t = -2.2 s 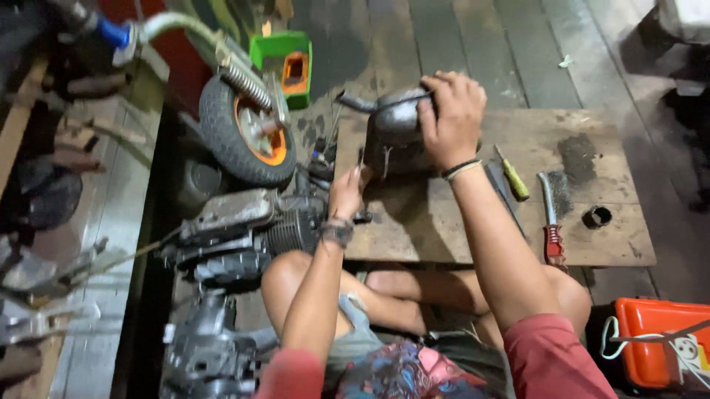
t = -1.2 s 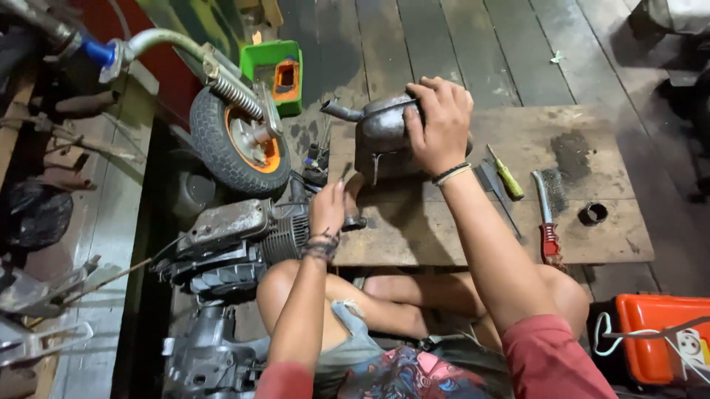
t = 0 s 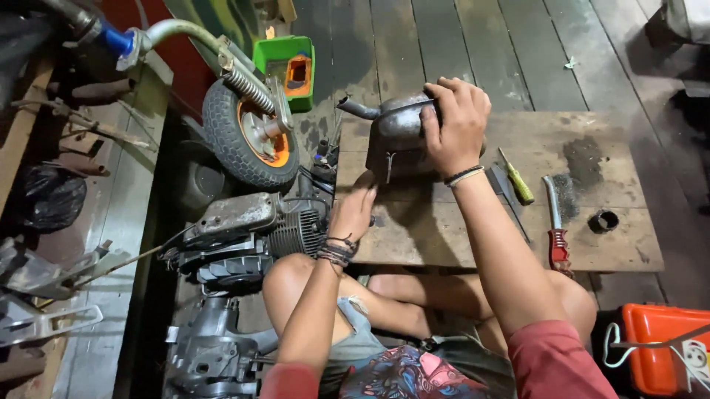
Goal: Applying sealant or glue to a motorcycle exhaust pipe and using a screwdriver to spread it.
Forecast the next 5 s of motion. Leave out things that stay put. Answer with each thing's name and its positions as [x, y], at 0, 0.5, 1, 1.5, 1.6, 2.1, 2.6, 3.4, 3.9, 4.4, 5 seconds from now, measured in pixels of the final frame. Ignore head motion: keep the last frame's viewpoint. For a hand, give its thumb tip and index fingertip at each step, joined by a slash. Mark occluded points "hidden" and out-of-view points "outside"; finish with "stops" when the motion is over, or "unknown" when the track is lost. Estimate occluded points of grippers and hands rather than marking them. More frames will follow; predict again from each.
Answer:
metal exhaust muffler: [414, 135] [415, 138] [415, 134] [416, 136] [417, 136] [415, 137] [416, 134] [416, 135] [417, 134] [415, 143] [429, 141]
small dark wire brush: [374, 183] [359, 196] [378, 177] [381, 179] [374, 183] [362, 177] [365, 165] [374, 150] [397, 150] [383, 154] [389, 151]
left hand: [371, 194]/[366, 201] [358, 199]/[361, 215] [375, 187]/[372, 201] [378, 188]/[376, 202] [371, 188]/[369, 207] [355, 186]/[356, 204] [361, 175]/[363, 178] [360, 152]/[346, 156] [383, 154]/[378, 158] [371, 157]/[357, 166] [381, 144]/[362, 144]
right hand: [424, 110]/[427, 86] [421, 111]/[424, 90] [427, 108]/[429, 85] [428, 109]/[430, 87] [425, 109]/[427, 89] [422, 110]/[426, 90] [428, 109]/[431, 86] [427, 109]/[429, 88] [427, 104]/[431, 83] [433, 109]/[430, 84] [432, 115]/[445, 81]

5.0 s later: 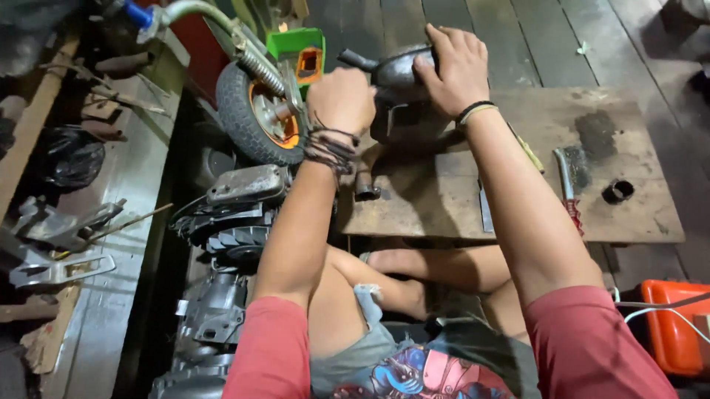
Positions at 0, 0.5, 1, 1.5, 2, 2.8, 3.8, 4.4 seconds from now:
metal exhaust muffler: [417, 89] [411, 86] [405, 84] [403, 83] [401, 85] [409, 84] stops
small dark wire brush: [378, 99] [383, 95] [383, 99] [381, 98] [372, 105] [379, 103] [352, 97] [353, 88]
left hand: [370, 91]/[352, 93] [375, 95]/[365, 104] [374, 106]/[365, 110] [371, 103]/[364, 111] [358, 107]/[356, 112] [368, 106]/[358, 122] [346, 104]/[341, 113] [346, 104]/[354, 101]
right hand: [418, 61]/[430, 25] [422, 46]/[420, 27] [417, 49]/[413, 31] [415, 48]/[412, 29] [412, 57]/[414, 34] [417, 55]/[418, 31] stops

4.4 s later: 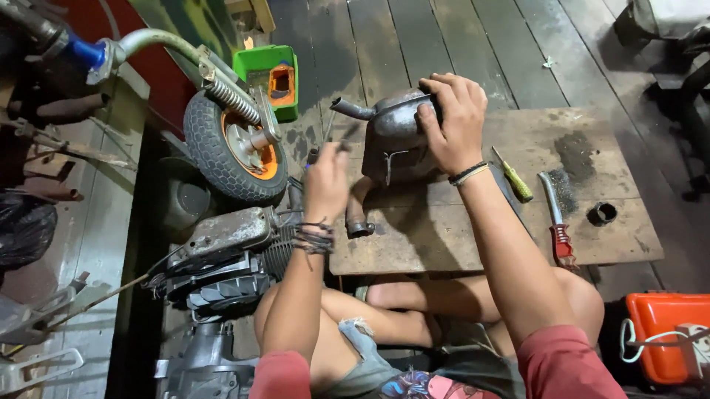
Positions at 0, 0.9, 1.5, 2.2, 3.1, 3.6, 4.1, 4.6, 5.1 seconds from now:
small dark wire brush: [346, 137] [360, 176] [356, 180] [359, 152] [368, 131] [364, 144] [355, 168] [364, 174] [366, 176]
left hand: [340, 156]/[347, 150] [357, 183]/[353, 190] [349, 189]/[347, 194] [350, 169]/[346, 185] [365, 139]/[365, 156] [353, 161]/[351, 176] [346, 178]/[341, 192] [360, 182]/[357, 197] [364, 182]/[358, 193]

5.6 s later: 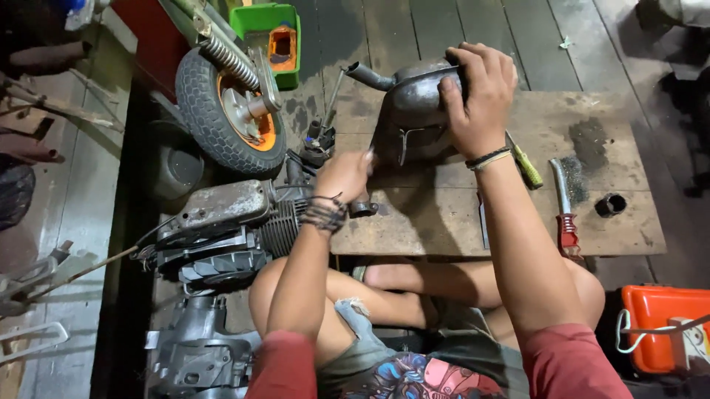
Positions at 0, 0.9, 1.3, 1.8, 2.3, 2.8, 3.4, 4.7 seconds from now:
small dark wire brush: [371, 150] [378, 127] [374, 120] [379, 118] [379, 119] [367, 134] [351, 136] [384, 114]
left hand: [366, 152]/[363, 168] [375, 135]/[367, 152] [368, 131]/[365, 148] [375, 126]/[372, 138] [374, 128]/[367, 144] [354, 150]/[348, 159] [340, 151]/[336, 163] [379, 135]/[380, 147]
right hand: [442, 76]/[450, 49] [444, 76]/[451, 48] [443, 76]/[451, 49] [442, 76]/[451, 50] [446, 74]/[451, 47] [445, 73]/[451, 46] [448, 74]/[455, 47] [459, 64]/[455, 33]

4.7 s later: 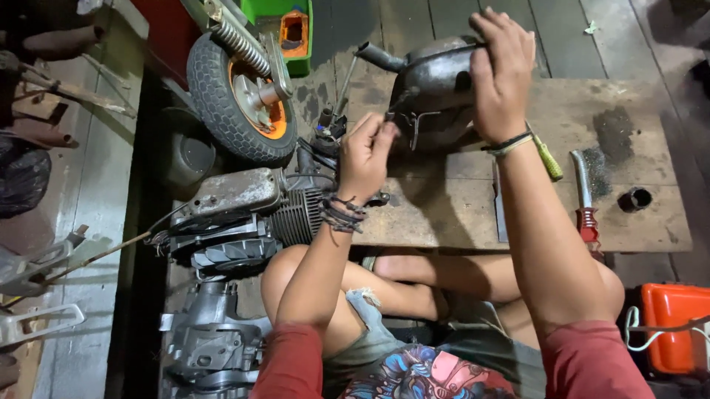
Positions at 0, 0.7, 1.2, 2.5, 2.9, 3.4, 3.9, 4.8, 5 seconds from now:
metal exhaust muffler: [442, 93] [446, 86] [446, 86] [454, 85] [431, 88] [430, 93] [404, 97] stops
small dark wire brush: [397, 104] [431, 125] [460, 142] [497, 85] [473, 68] [428, 137] [460, 113] [466, 147] [445, 155]
left hand: [391, 126]/[392, 139] [427, 136]/[417, 134] [447, 152]/[443, 142] [444, 71]/[408, 18] [428, 71]/[395, 21] [364, 58]/[342, 45] [429, 117]/[390, 129] [426, 170]/[407, 137] [394, 128]/[388, 100]
right hand: [476, 52]/[473, 18] [433, 158]/[426, 141] [450, 160]/[450, 151] [470, 93]/[484, 63] [452, 88]/[475, 57] [412, 144]/[432, 132] [452, 112]/[452, 110] [436, 145]/[447, 116] [414, 145]/[435, 123]

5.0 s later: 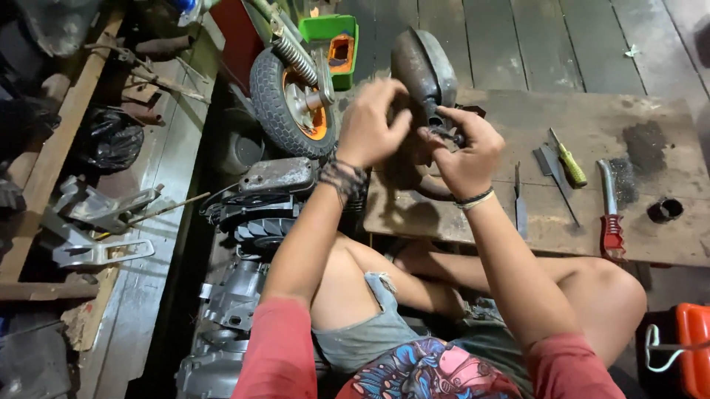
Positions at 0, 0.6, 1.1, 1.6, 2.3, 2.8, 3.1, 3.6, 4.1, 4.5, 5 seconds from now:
metal exhaust muffler: [420, 95] [411, 105] [425, 108] [426, 115] [427, 110] [429, 108] [431, 107] [432, 109] [429, 112] [433, 105] [433, 108]
small dark wire brush: [447, 135] [445, 146] [533, 92] [528, 85] [479, 126] [485, 110] [474, 95] [479, 101] [482, 87] [479, 83] [476, 83]
left hand: [409, 117]/[405, 93] [397, 35]/[405, 34] [379, 77]/[383, 67] [431, 101]/[418, 47] [440, 111]/[423, 62] [439, 115]/[423, 62] [438, 117]/[426, 62] [439, 119]/[425, 65] stops
right hand: [421, 126]/[438, 107] [432, 128]/[443, 114] [518, 88]/[527, 68] [512, 82]/[533, 51] [485, 138]/[479, 124] [484, 122]/[483, 101] [474, 116]/[471, 96] [484, 118]/[480, 97] [491, 109]/[487, 86] [485, 105]/[482, 80] [482, 106]/[477, 85]

